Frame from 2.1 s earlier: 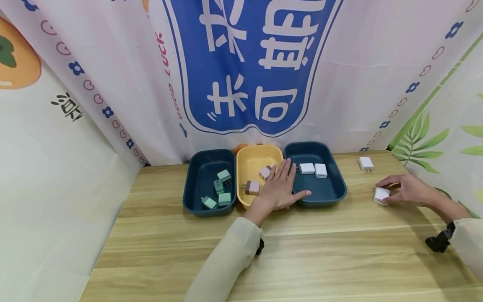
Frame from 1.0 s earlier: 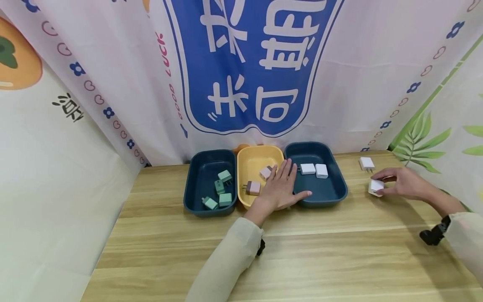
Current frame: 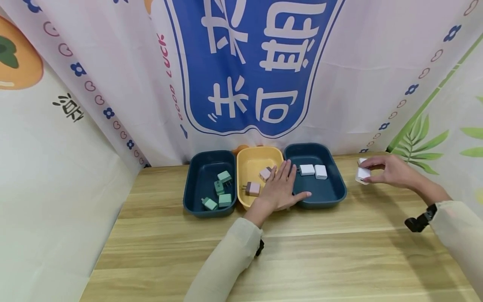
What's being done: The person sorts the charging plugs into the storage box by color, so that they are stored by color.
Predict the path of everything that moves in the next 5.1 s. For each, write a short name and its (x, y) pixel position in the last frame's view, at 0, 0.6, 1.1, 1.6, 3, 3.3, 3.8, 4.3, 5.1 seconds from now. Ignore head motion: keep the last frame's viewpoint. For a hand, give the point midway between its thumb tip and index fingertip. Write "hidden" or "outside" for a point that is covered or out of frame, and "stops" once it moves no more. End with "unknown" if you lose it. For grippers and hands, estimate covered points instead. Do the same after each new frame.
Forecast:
white charging plug: (363, 175) (352, 169) (344, 171) (336, 173) (330, 177) (326, 188) stops
right hand: (354, 175) (344, 169) (335, 171) (327, 173) (321, 177) (322, 176) (327, 173) (335, 169) (347, 166)

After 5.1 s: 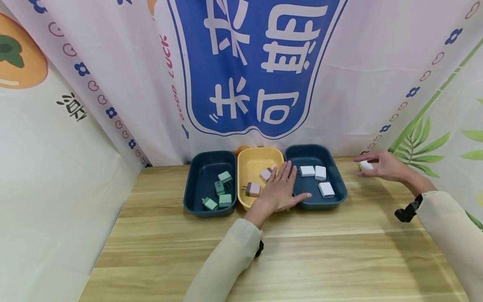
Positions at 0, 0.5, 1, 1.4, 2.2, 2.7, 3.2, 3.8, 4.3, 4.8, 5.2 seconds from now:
white charging plug: (366, 165) (366, 165) (367, 167) (366, 168) (363, 172) (363, 175) (361, 176) (359, 175) (356, 168) (351, 166) (345, 164)
right hand: (348, 167) (352, 168) (353, 169) (352, 169) (351, 173) (352, 175) (351, 177) (348, 174) (345, 169) (342, 166) (335, 165)

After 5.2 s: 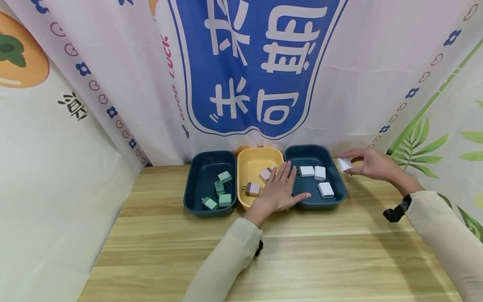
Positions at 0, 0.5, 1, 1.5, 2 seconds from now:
white charging plug: (344, 164) (335, 165) (327, 167) (321, 171) (316, 175)
right hand: (335, 165) (325, 166) (317, 169) (311, 172) (307, 176)

